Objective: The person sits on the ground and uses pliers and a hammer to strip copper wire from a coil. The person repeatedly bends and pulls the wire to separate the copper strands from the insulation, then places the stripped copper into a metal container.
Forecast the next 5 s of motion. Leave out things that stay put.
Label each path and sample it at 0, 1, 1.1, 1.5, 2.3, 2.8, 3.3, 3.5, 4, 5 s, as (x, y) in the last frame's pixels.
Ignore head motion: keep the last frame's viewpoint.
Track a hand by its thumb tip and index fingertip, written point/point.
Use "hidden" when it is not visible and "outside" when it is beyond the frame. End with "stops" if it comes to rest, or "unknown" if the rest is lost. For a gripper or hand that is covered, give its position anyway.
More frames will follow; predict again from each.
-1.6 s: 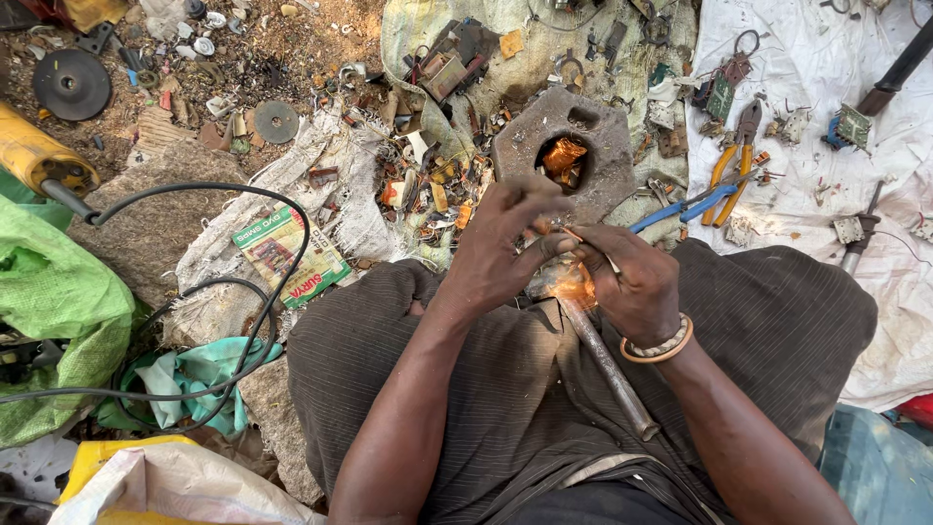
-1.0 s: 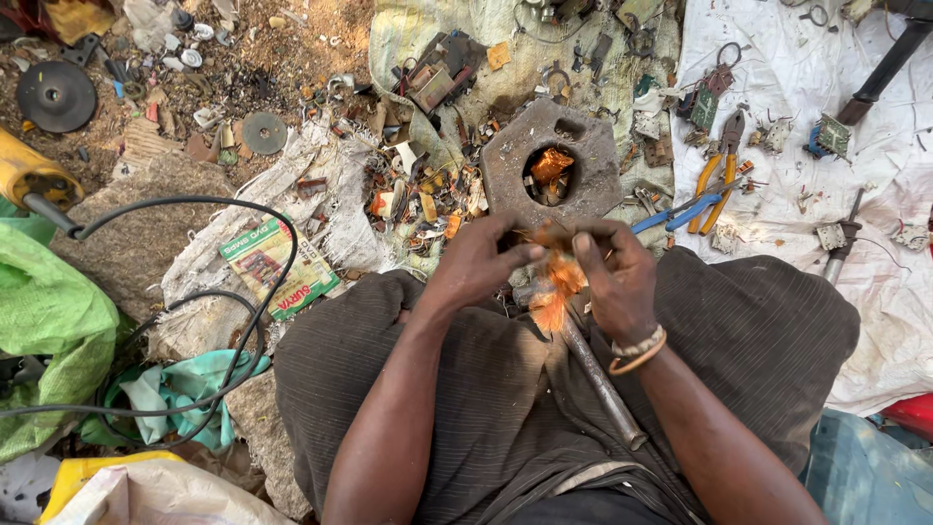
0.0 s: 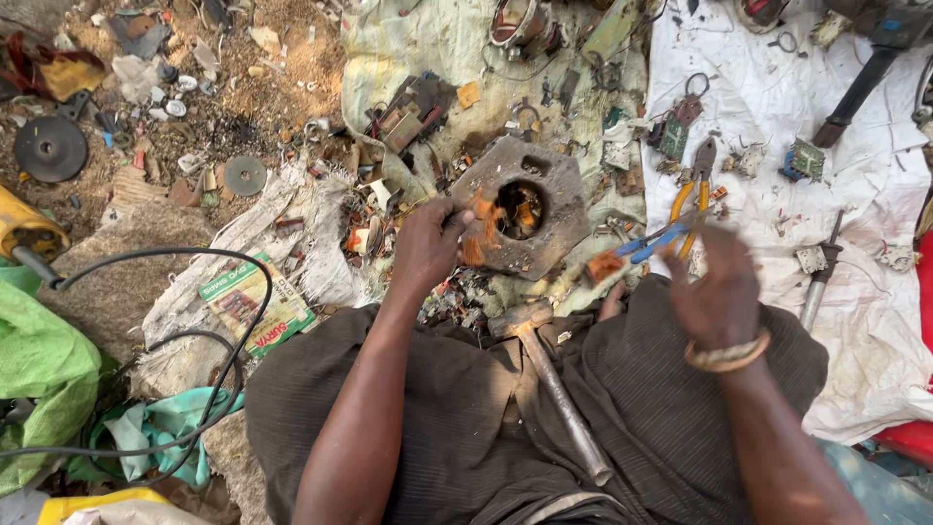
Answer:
hammer with metal handle: (554, 385) (590, 355) (604, 319) (576, 220) (599, 216) (563, 387) (553, 425) stops
frayed copper wire coil: (480, 226) (532, 180) (529, 189) (527, 186) (531, 197) (531, 198) (571, 283) (570, 294) (582, 317) (560, 275)
small orange copper winding piece: (604, 265) (596, 245) stops
left hand: (473, 215)/(468, 212) (508, 172)/(512, 142) (497, 175)/(508, 143) (497, 170)/(507, 127) (489, 182)/(506, 132) (519, 182)/(519, 175) (545, 275)/(546, 257) (559, 314)/(563, 272) (562, 317)/(574, 297) (548, 324)/(552, 299)
right hand: (656, 245)/(680, 228) (576, 345)/(573, 305) (594, 325)/(606, 266) (563, 232)/(577, 187) (575, 219)/(607, 164) (544, 361)/(544, 329) (550, 337)/(594, 262) (592, 304)/(593, 286) (603, 355)/(613, 360) (564, 315)/(555, 294)

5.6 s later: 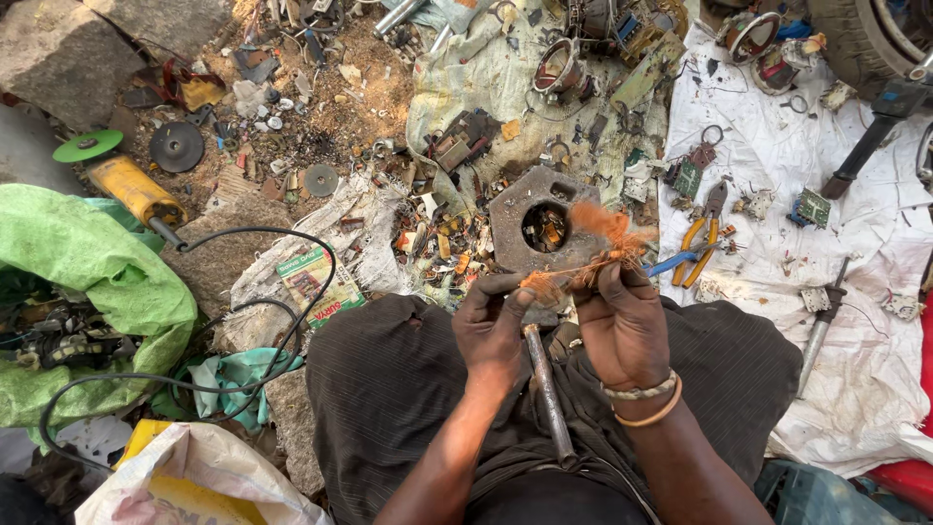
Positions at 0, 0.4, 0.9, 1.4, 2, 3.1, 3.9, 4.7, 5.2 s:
frayed copper wire coil: (590, 255) (559, 270) (566, 274) (559, 283) (553, 272) (571, 308) (570, 299) (546, 274) (552, 264)
left hand: (528, 294)/(516, 280) (556, 306)/(549, 278) (542, 298)/(545, 304) (544, 299)/(548, 277) (551, 297)/(549, 278) (563, 298)/(562, 287) (559, 303)/(545, 287) (550, 284)/(543, 274) (554, 280)/(553, 274)
right hand: (612, 270)/(610, 261) (581, 290)/(571, 280) (564, 309)/(588, 275) (577, 304)/(581, 286) (593, 293)/(580, 282) (597, 316)/(584, 314) (568, 317)/(571, 288) (569, 299)/(557, 275) (550, 302)/(553, 279)

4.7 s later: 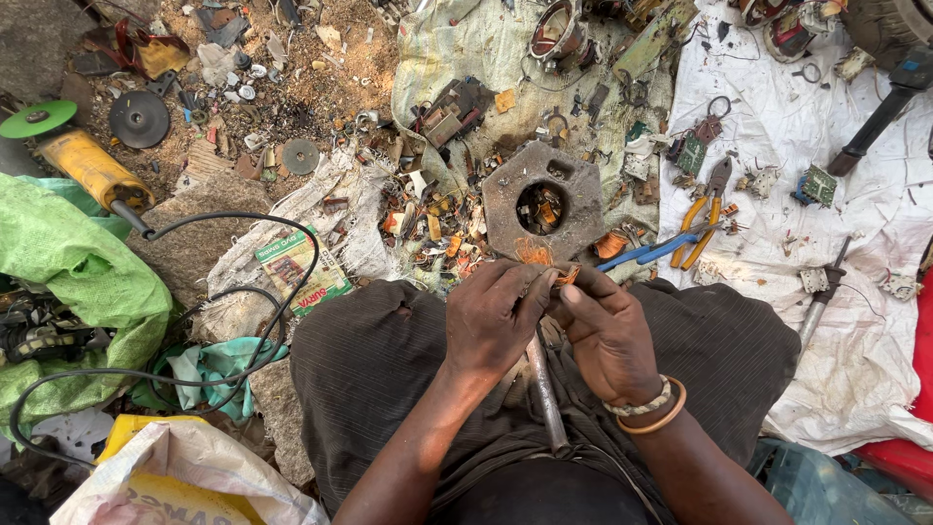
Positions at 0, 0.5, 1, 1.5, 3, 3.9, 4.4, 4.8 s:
frayed copper wire coil: (548, 265) (555, 255) (549, 251) (540, 256) (405, 272) (447, 257) (431, 267) (492, 306)
left hand: (553, 278)/(546, 266) (558, 273)/(556, 266) (541, 273)/(541, 280) (530, 267)/(527, 280) (376, 258)/(385, 258) (441, 239)/(442, 239) (422, 263)/(421, 248) (491, 298)/(487, 271)
right hand: (572, 291)/(560, 265) (552, 294)/(555, 270) (547, 294)/(552, 272) (542, 289)/(549, 271) (496, 306)/(497, 306) (582, 245)/(550, 211) (494, 251)/(495, 238) (510, 290)/(513, 271)

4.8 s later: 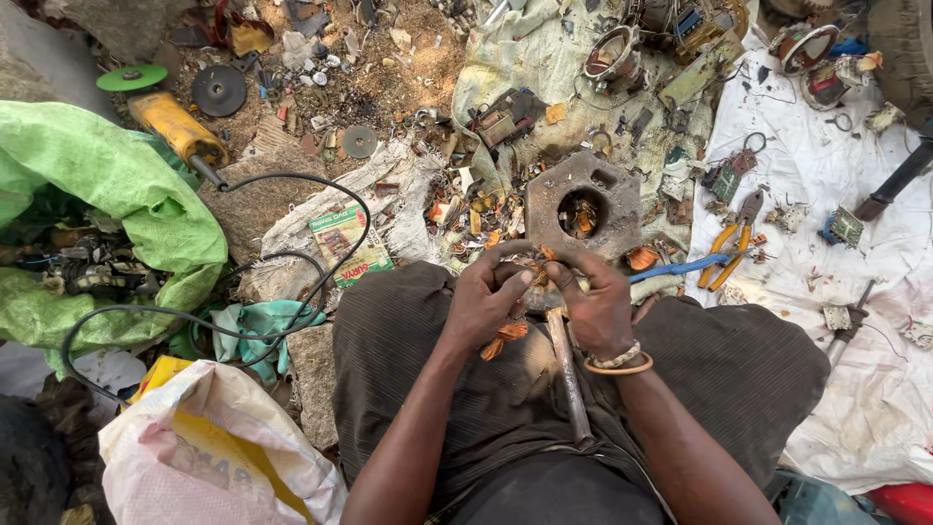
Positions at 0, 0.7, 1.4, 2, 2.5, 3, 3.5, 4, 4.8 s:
frayed copper wire coil: (528, 284) (555, 276) (547, 308) (572, 303) (585, 313) (587, 303) (599, 285) (589, 299) (595, 282)
left hand: (528, 277)/(526, 253) (548, 307)/(544, 279) (562, 303)/(551, 288) (508, 249)/(506, 244) (557, 301)/(576, 279) (570, 279)/(562, 275) (587, 285)/(583, 253) (584, 292)/(585, 278) (572, 268)/(558, 260)
right hand: (548, 270)/(551, 253) (568, 298)/(569, 277) (569, 307)/(563, 291) (598, 300)/(594, 296) (616, 272)/(584, 274) (604, 290)/(610, 282) (615, 274)/(613, 259) (602, 291)/(593, 271) (618, 279)/(625, 268)

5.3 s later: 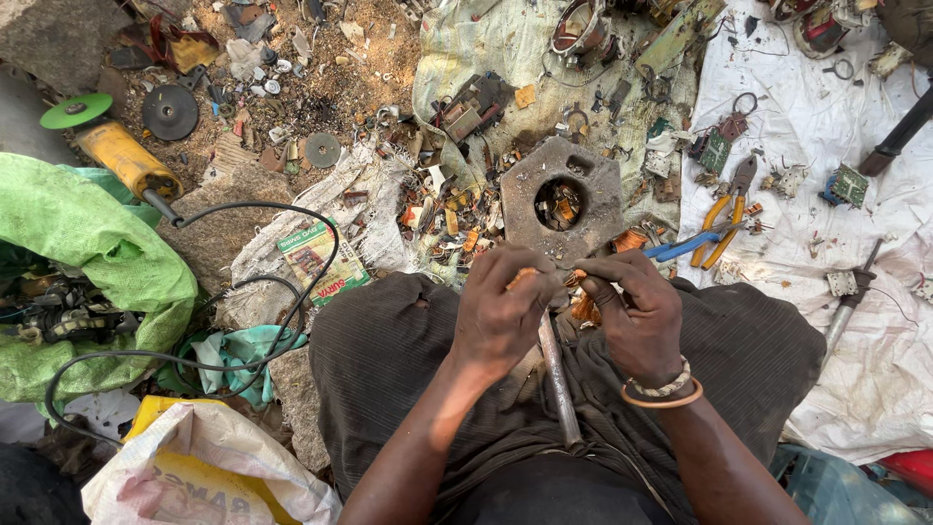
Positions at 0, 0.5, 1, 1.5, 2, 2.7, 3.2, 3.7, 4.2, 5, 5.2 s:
frayed copper wire coil: (577, 292) (562, 298) (562, 312) (561, 299) (561, 281) (552, 279) (568, 278) (554, 262) (567, 272) (566, 323) (557, 337)
left hand: (560, 296)/(555, 285) (564, 318)/(548, 288) (538, 288)/(539, 280) (561, 308)/(550, 282) (571, 313)/(572, 284) (524, 288)/(528, 281) (556, 289)/(536, 247) (553, 306)/(566, 290) (579, 313)/(573, 263) (568, 301)/(565, 286) (564, 293)/(569, 296)
right hand: (585, 282)/(581, 265) (592, 271)/(593, 258) (559, 311)/(560, 288) (576, 301)/(584, 291) (590, 303)/(589, 298) (592, 313)/(586, 313) (604, 290)/(613, 285) (593, 297)/(593, 282) (599, 294)/(602, 275) (581, 313)/(583, 287) (578, 308)/(585, 300)

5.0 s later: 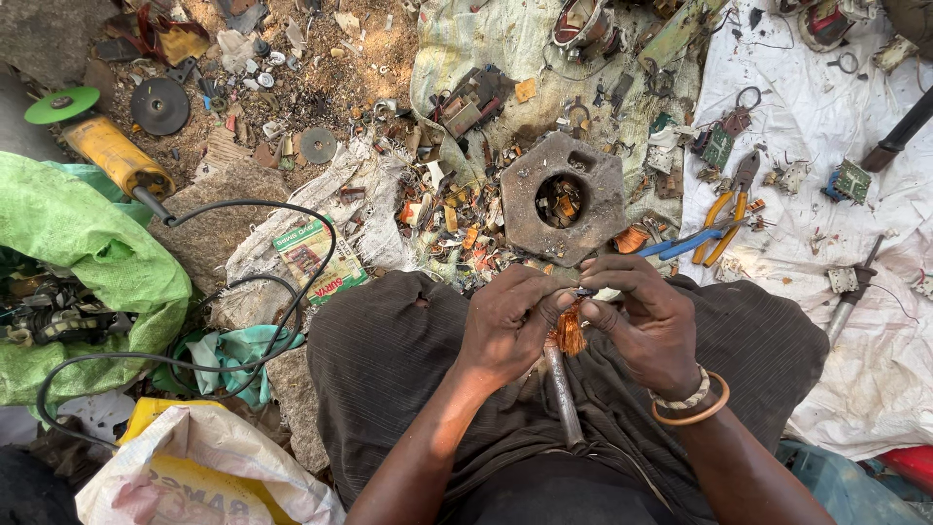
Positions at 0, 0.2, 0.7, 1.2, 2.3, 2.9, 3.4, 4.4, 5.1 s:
frayed copper wire coil: (570, 321) (560, 335) (566, 328) (566, 330) (562, 331) (545, 333) (537, 336) (510, 324) (515, 312)
small black coil core piece: (582, 292) (577, 293) (579, 296) (573, 289) (562, 284) (555, 278) (565, 276) (583, 274) hidden
left hand: (572, 299)/(569, 283) (568, 291)/(572, 293) (562, 295)/(562, 294) (556, 288)/(558, 289) (546, 288)/(551, 282) (548, 275)/(551, 281) (569, 298)/(558, 286) (494, 261)/(520, 268) (497, 277)/(496, 257)
right hand: (585, 310)/(587, 284) (582, 305)/(589, 297) (645, 272)/(625, 256) (590, 286)/(584, 284) (587, 276)/(580, 275) (574, 284)/(565, 270) (571, 280)/(569, 272) (630, 247)/(577, 257) (508, 314)/(524, 206)

